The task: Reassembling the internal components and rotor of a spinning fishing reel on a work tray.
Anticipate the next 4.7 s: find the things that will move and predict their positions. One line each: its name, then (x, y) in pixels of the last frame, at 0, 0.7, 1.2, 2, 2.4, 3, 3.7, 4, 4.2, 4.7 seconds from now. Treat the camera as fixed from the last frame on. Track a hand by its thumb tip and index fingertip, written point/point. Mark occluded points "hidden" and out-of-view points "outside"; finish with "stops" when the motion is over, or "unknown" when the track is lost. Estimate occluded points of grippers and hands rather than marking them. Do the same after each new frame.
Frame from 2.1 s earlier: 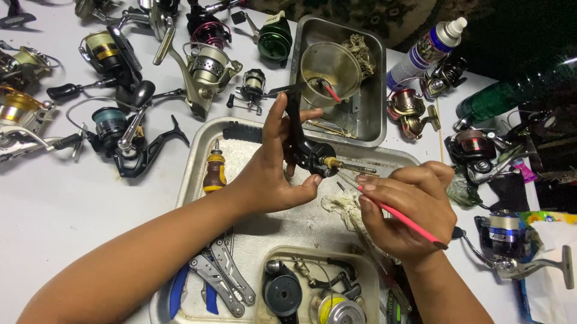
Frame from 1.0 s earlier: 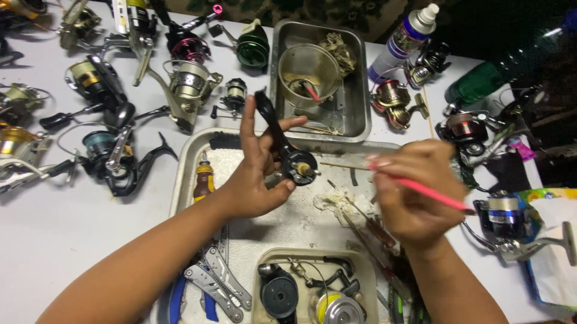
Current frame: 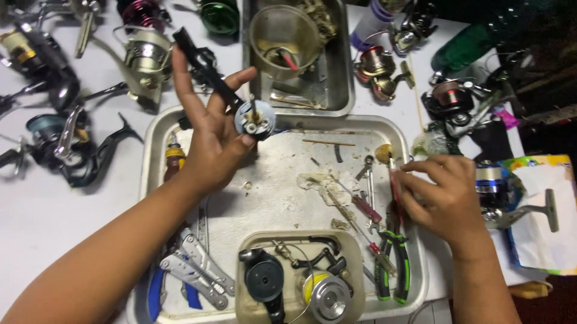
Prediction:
black reel body with shaft: (242, 108) (206, 90) (205, 92) (252, 119) (267, 130) (270, 136) (269, 141) stops
pink-handled brush: (397, 191) (348, 174) (348, 174) hidden hidden hidden hidden hidden hidden hidden
small silver washer: hidden hidden hidden (330, 134) (334, 135) (326, 141) (316, 145) (310, 146) (304, 146) (297, 153)
left hand: (253, 130)/(175, 61) (220, 111)/(129, 53) (214, 112)/(133, 53) (260, 142)/(199, 58) (272, 152)/(229, 63) (272, 164)/(244, 70) (272, 168)/(248, 73) (271, 170)/(249, 75) (270, 168)/(246, 73) (271, 171)/(250, 75)
right hand: (398, 184)/(396, 178) (258, 161)/(258, 157) (250, 153)/(262, 153) (336, 138)/(334, 122) (340, 144)/(337, 122) (332, 150)/(333, 128) (320, 154)/(322, 136) (313, 156)/(313, 138) (312, 154)/(313, 136) (298, 159)/(295, 144)

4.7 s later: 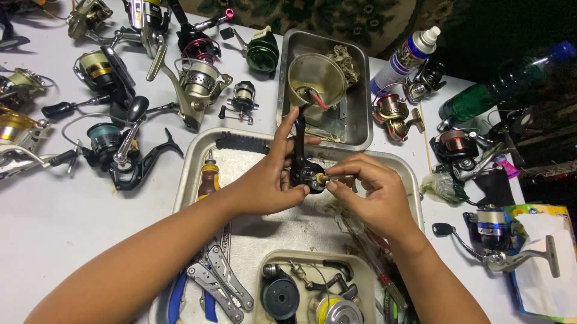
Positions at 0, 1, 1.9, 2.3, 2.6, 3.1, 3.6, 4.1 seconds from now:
black reel body with shaft: (306, 167) (303, 169) (302, 169) (303, 160) (304, 162) (303, 161) (297, 145) (285, 136)
left hand: (303, 192)/(295, 110) (302, 194)/(303, 114) (305, 197)/(303, 116) (302, 182)/(285, 103) (304, 182)/(288, 102) (303, 183)/(286, 102) (299, 160)/(262, 92) (284, 149)/(249, 86)
right hand: (328, 184)/(327, 170) (333, 188)/(328, 177) (329, 191)/(326, 176) (335, 187)/(338, 174) (327, 189)/(325, 173) (327, 189)/(323, 173) (367, 199)/(360, 190) (336, 209)/(333, 206)

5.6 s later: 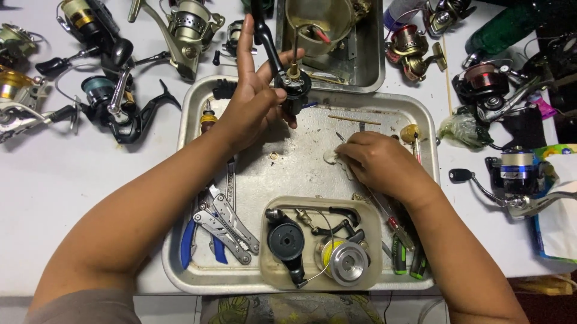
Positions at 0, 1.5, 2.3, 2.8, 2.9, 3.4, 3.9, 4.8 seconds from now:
black reel body with shaft: (287, 79) (288, 78) (285, 75) (282, 74) (281, 72) (230, 41) (231, 42) (243, 51)
thin blue brush: (309, 105) (309, 105) (309, 105) (309, 105) (309, 105) (292, 107) (285, 119) (332, 108)
crumpled stained tissue: (334, 157) (352, 164) (348, 164) (345, 157) (342, 156) (333, 158) stops
left hand: (286, 90)/(246, 19) (290, 94)/(245, 18) (287, 90)/(240, 16) (284, 88)/(234, 17) (282, 87)/(233, 16) (240, 66)/(159, 9) (242, 63)/(160, 11) (253, 68)/(176, 11)
right hand: (345, 160)/(336, 151) (348, 163)/(338, 156) (348, 164)/(351, 159) (351, 169)/(357, 166) (355, 160)/(349, 153) (317, 111)/(319, 119) (296, 112)/(300, 116) (371, 146)/(362, 115)

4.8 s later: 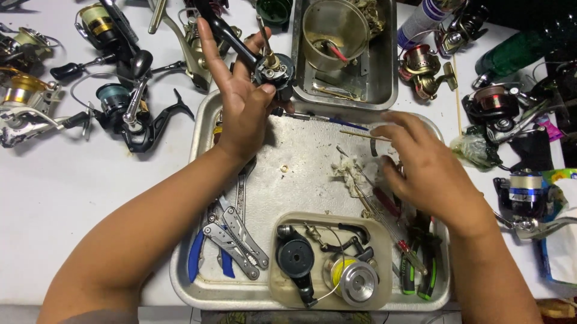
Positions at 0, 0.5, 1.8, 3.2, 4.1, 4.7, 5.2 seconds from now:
black reel body with shaft: (263, 67) (271, 71) (270, 69) (272, 70) (296, 86) stops
small brass washer: (284, 168) (284, 168) hidden (363, 152) (368, 151) hidden hidden
left hand: (273, 85)/(199, 27) (278, 85)/(208, 26) (275, 92)/(205, 28) (276, 91)/(210, 27) (299, 101)/(244, 30) (299, 101)/(243, 35) (294, 99)/(240, 43)
right hand: (385, 165)/(377, 134) (340, 177)/(337, 169) (344, 167)/(338, 158) (363, 161)/(371, 152) (363, 162)/(367, 148) (353, 173)/(346, 163) (355, 178)/(344, 173)

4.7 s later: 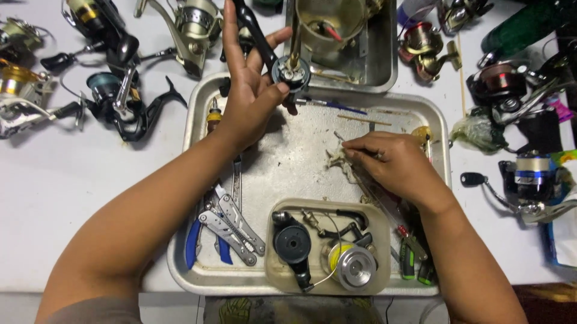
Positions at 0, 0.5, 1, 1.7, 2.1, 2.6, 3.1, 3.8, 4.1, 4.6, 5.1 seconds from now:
black reel body with shaft: (282, 67) (284, 67) (286, 68) (283, 66) (281, 64) (282, 64) (280, 66) (296, 79) (311, 96) (313, 103) (314, 108)
left hand: (288, 80)/(227, 10) (285, 80)/(228, 23) (281, 80)/(248, 32) (286, 79)/(228, 12) (286, 76)/(224, 6) (286, 78)/(226, 6) (286, 79)/(225, 6) (305, 100)/(253, 12) (312, 110)/(278, 22) (316, 107)/(285, 27) (312, 116)/(289, 29)
right hand: (349, 156)/(342, 146) (351, 162)/(341, 157) (341, 170)/(335, 158) (373, 142)/(359, 113) (366, 134)/(371, 103) (367, 133)/(372, 103) (399, 125)/(425, 72) (315, 128)/(324, 81) (321, 132)/(330, 89) (319, 141)/(328, 99) (315, 144)/(327, 99)

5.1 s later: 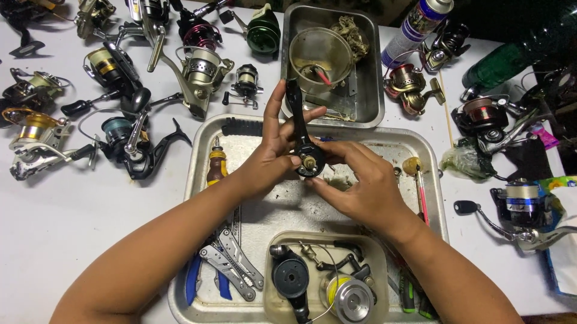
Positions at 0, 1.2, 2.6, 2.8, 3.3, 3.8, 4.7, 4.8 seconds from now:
black reel body with shaft: (306, 150) (315, 145) (293, 114) (290, 113) (286, 113) (285, 114) stops
dark reel rotor with bail wire: (290, 277) (290, 277) (290, 277) (288, 279) (294, 277) (353, 239) (436, 175) (435, 172)
left hand: (304, 158)/(281, 84) (314, 174)/(273, 82) (297, 136)/(285, 90) (296, 134)/(281, 89) (290, 133)/(279, 89) stops
right hand: (309, 182)/(318, 141) (328, 175)/(334, 140) (326, 243)/(324, 225) (304, 290)/(279, 272) (308, 286)/(278, 272) (363, 271)/(346, 225) (467, 204)/(434, 137) (472, 203)/(438, 132)

